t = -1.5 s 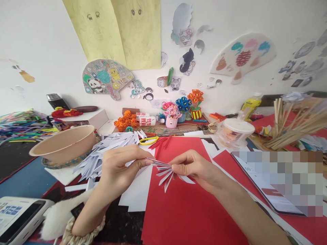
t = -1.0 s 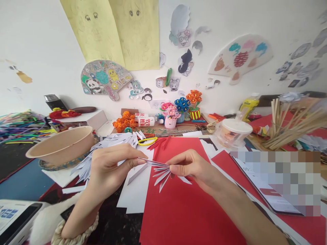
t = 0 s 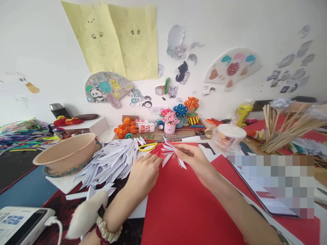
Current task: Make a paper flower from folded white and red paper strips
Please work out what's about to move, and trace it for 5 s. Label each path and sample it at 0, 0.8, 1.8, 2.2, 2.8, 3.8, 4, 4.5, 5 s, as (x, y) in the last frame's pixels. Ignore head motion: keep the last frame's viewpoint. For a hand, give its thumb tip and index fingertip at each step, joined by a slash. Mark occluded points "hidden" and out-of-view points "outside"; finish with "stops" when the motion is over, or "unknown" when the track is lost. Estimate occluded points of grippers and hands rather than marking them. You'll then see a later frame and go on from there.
white folded paper flower: (173, 152) (170, 158) (175, 157) (173, 159) (173, 159) (177, 159) (178, 159) (174, 165) (168, 167)
left hand: (155, 165)/(162, 164) (154, 160)/(156, 160) (158, 168)/(164, 166) (156, 170)/(165, 166) (158, 171)/(167, 165) (166, 178)/(167, 172) (165, 176)/(167, 171) (159, 171)/(167, 165) (156, 166)/(162, 169)
right hand: (173, 149)/(171, 149) (170, 161)/(166, 148) (175, 149)/(168, 143) (171, 155)/(167, 149) (171, 154)/(166, 149) (175, 155)/(168, 148) (175, 155)/(168, 147) (171, 163)/(164, 159) (170, 162)/(166, 164)

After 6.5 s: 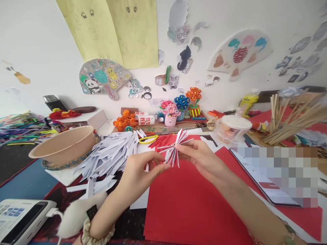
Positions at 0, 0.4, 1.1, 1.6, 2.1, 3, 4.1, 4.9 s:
white folded paper flower: (175, 147) (175, 146) (168, 156) (163, 153) (166, 159) (166, 159) (166, 158) (165, 154)
left hand: (169, 164)/(164, 165) (164, 163)/(167, 158) (164, 157)/(163, 154) (159, 156)/(159, 160) (160, 159)/(163, 164) (155, 159)/(163, 162) (159, 159)/(162, 158) (157, 155)/(160, 155)
right hand: (175, 145)/(170, 145) (173, 146)/(169, 147) (167, 160)/(164, 158) (167, 167)/(159, 159) (176, 155)/(168, 165) (168, 157)/(167, 136) (169, 157)/(168, 137) (169, 153)/(174, 143)

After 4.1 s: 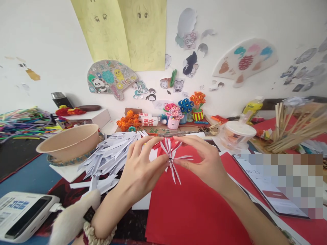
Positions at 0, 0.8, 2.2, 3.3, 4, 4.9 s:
left hand: (163, 161)/(167, 160) (162, 156)/(165, 156) (166, 165)/(168, 166) (170, 162)/(167, 153) (172, 158)/(173, 160) (169, 156)/(166, 166)
right hand: (174, 159)/(174, 139) (174, 155)/(179, 145) (174, 162)/(171, 165) (171, 158)/(169, 162) (175, 155)/(174, 160) (171, 163)/(168, 146)

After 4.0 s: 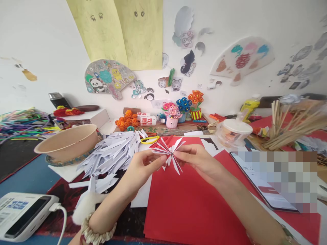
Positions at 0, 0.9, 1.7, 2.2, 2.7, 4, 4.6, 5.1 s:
white folded paper flower: (170, 154) (167, 160) (165, 162) (168, 162) (167, 161) (164, 155) (167, 152) (160, 148)
left hand: (169, 157)/(171, 158) (167, 154)/(163, 164) (163, 155)/(161, 165) (168, 161)/(165, 163) (163, 162)/(164, 165) (162, 157)/(163, 158) (165, 154)/(163, 152) (160, 148)/(159, 152)
right hand: (173, 153)/(171, 159) (168, 162)/(165, 145) (171, 164)/(164, 145) (173, 159)/(169, 164) (172, 158)/(174, 168) (168, 153)/(169, 140) (169, 157)/(166, 158) (181, 140)/(173, 146)

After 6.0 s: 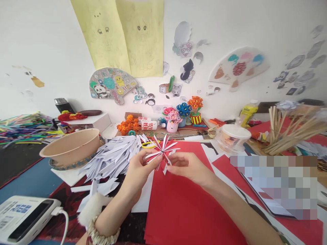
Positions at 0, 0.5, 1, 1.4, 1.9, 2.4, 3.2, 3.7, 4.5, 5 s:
white folded paper flower: (163, 152) (163, 153) (165, 154) (167, 156) (168, 155) (166, 158) (169, 165) stops
left hand: (165, 155)/(161, 155) (166, 156)/(161, 155) (165, 158)/(163, 155) (155, 159)/(164, 154) (160, 159)/(165, 154) (160, 157)/(161, 156) (164, 156)/(161, 158) (165, 156)/(162, 159) (164, 155)/(161, 164) (165, 156)/(161, 165)
right hand: (165, 166)/(165, 161) (168, 160)/(167, 157) (169, 157)/(167, 156) (174, 169)/(168, 143) (174, 164)/(170, 139) (167, 168)/(167, 147) (168, 165)/(166, 165) (169, 163)/(167, 165) (170, 163)/(169, 169) (170, 163)/(169, 170)

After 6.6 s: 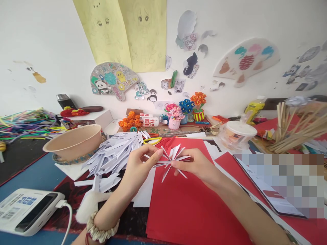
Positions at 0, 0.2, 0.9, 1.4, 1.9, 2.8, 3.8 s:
white folded paper flower: (171, 162) (172, 160) (170, 159) (170, 159) (175, 152) (180, 147) (177, 148)
left hand: (164, 150)/(162, 158) (163, 148)/(163, 154) (163, 155)/(164, 153) (170, 157)/(167, 155) (175, 147)/(174, 147) (181, 149)/(176, 147) (173, 143)/(170, 148)
right hand: (169, 162)/(171, 167) (170, 159)/(171, 165) (171, 162)/(169, 156) (168, 161)/(165, 158) (171, 152)/(171, 150) (180, 146)/(177, 148) (180, 148)/(181, 135)

